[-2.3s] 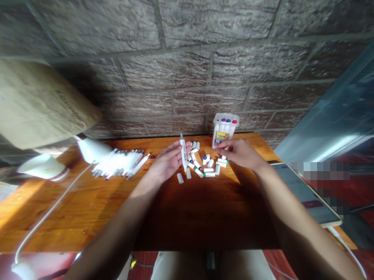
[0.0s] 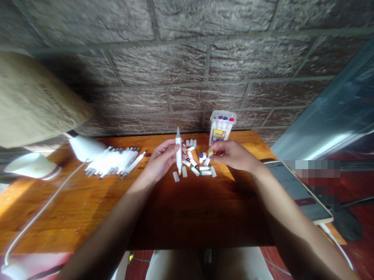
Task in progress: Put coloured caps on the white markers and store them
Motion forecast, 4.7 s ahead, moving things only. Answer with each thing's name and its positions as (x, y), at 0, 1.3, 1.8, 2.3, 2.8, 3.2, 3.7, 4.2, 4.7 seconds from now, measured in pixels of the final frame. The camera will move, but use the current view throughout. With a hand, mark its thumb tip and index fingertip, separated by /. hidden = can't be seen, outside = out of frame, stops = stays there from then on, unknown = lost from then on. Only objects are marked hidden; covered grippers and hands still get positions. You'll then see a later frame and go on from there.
white dual-tip marker with yellow nibs: (179, 152) (171, 148) (170, 146) (174, 147) (171, 144) (160, 140) (163, 141) stops
white cap with yellow top: (210, 153) (191, 188) stops
white cap with yellow top: hidden hidden (199, 172) (197, 186) stops
white cap with ochre top: hidden hidden hidden hidden (204, 168) (202, 169) (208, 174) (204, 182) (203, 183)
left hand: (182, 146)/(182, 144) (171, 145)/(171, 140) (169, 138)/(172, 136) (173, 138)/(177, 137) (169, 137)/(173, 136) (158, 131)/(163, 132) (161, 132)/(166, 133) stops
right hand: (210, 158)/(210, 157) (182, 170)/(188, 173) (199, 177)/(195, 175) (202, 190)/(194, 188) (211, 166)/(212, 166) (206, 171)/(205, 173) (211, 177)/(208, 174) (210, 185)/(202, 185) (216, 160)/(217, 161)

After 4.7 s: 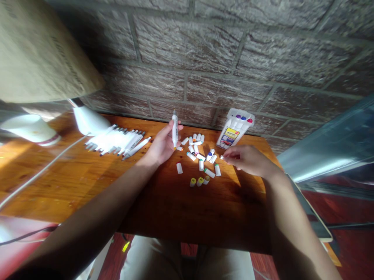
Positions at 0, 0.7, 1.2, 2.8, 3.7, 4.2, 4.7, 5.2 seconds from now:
white cap with ochre top: (223, 157) (213, 160) (215, 179) stops
white cap with yellow top: hidden hidden hidden hidden (202, 129) (193, 171) stops
right hand: (224, 159)/(223, 160) (210, 163)/(210, 162) (220, 184)/(211, 178) (206, 161)/(199, 158) (200, 134)/(200, 131) (198, 172)/(191, 171) (188, 147)/(179, 144) (197, 147)/(193, 143)

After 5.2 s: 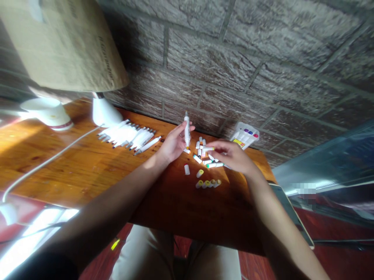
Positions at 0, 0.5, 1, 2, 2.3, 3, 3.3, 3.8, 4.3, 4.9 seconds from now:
white dual-tip marker with yellow nibs: (187, 130) (188, 132) (190, 135) (193, 136) (191, 139) (200, 143) (202, 145) stops
white cap with yellow top: (209, 149) (209, 170) (207, 172) (207, 172) (207, 172) (207, 172) (207, 172) (210, 165) (219, 153) (220, 154)
left hand: (188, 121)/(191, 123) (191, 124)/(193, 126) (192, 126)/(195, 128) (194, 129)/(197, 128) (192, 134)/(196, 129) (205, 143)/(205, 139) (207, 146)/(208, 142) (207, 141)/(206, 143) (207, 139)/(208, 136) (206, 140)/(206, 135)
right hand: (209, 152)/(204, 147) (209, 174)/(206, 173) (213, 165)/(207, 161) (220, 152)/(219, 157) (217, 154)/(213, 160) (215, 175)/(206, 167) (212, 177)/(203, 167) (211, 170)/(210, 168) (218, 159)/(216, 153) (218, 158)/(216, 152)

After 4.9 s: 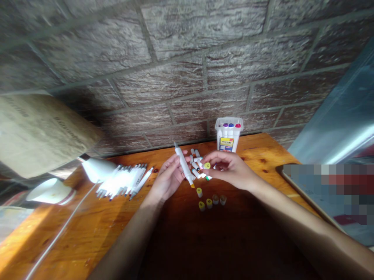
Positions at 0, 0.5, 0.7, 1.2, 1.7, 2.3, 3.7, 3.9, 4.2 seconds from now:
white dual-tip marker with yellow nibs: (184, 165) (191, 165) (192, 165) (191, 168) (191, 167) (191, 167) (192, 181) (192, 177) (197, 175)
white cap with yellow top: (206, 166) (203, 168) (204, 168) (203, 171) (204, 167) (203, 164) (199, 170) (198, 166) (201, 164)
left hand: (183, 159)/(185, 152) (187, 159)/(188, 157) (188, 160)/(189, 157) (188, 161)/(192, 157) (187, 161)/(190, 156) (185, 160)/(189, 156) (187, 172)/(196, 172) (189, 170)/(197, 168) (196, 171)/(198, 164)
right hand: (204, 173)/(203, 165) (200, 177)/(193, 162) (199, 177)/(193, 167) (198, 180)/(191, 169) (200, 177)/(194, 159) (202, 171)/(199, 161) (201, 171)/(194, 168) (202, 166)/(201, 163) (202, 166)/(201, 159)

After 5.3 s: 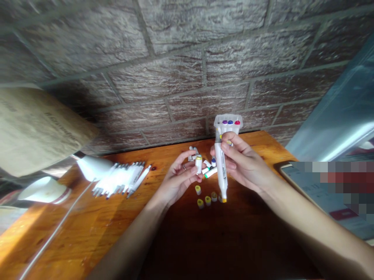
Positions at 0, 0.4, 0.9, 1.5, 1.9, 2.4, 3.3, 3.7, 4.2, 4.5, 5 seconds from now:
white dual-tip marker with yellow nibs: (221, 166) (226, 163) (242, 139) (238, 157) (237, 156) (234, 158) (237, 154) (236, 145) (236, 148) (233, 151) (232, 151)
white cap with yellow top: (199, 164) (198, 165) (198, 164) (197, 166) (194, 162) stops
left hand: (198, 170)/(197, 152) (199, 169)/(199, 157) (199, 170)/(201, 162) (200, 172)/(198, 164) (199, 170)/(196, 164) (198, 170)/(194, 165) (196, 168)/(196, 163) (195, 171)/(190, 164) (195, 170)/(193, 165) (195, 169)/(194, 163) (195, 168)/(195, 161)
right hand: (220, 146)/(222, 145) (222, 142)/(215, 131) (220, 144)/(215, 135) (205, 162)/(202, 155) (205, 160)/(203, 157) (204, 162)/(202, 154) (207, 157)/(205, 149) (218, 145)/(213, 151) (212, 151)/(206, 152) (208, 156)/(202, 154) (207, 155)/(203, 153)

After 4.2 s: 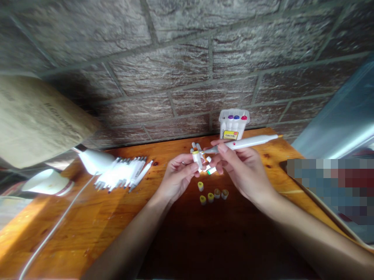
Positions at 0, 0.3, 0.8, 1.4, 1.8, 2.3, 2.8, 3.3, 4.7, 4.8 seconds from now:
white dual-tip marker with yellow nibs: (244, 143) (241, 146) (240, 147) (249, 139) (251, 145) (238, 138) (223, 168) (211, 174) stops
white cap with yellow top: (197, 159) (198, 158) (197, 158) (196, 158) (198, 163) (197, 166) (186, 151) (186, 150) (188, 155) (188, 155)
left hand: (200, 165)/(197, 160) (199, 164)/(198, 158) (199, 164)/(199, 157) (198, 164)/(198, 157) (199, 169)/(199, 161) (199, 172)/(201, 160) (188, 154)/(190, 148) (187, 155)/(188, 146) (188, 160)/(191, 150) (188, 159)/(192, 150)
right hand: (218, 146)/(211, 148) (214, 151)/(207, 149) (213, 150)/(208, 148) (225, 139)/(218, 138) (226, 139)/(221, 127) (237, 129)/(229, 138) (223, 157)/(207, 136) (210, 184)/(215, 168) (207, 181)/(202, 168) (208, 178)/(203, 166)

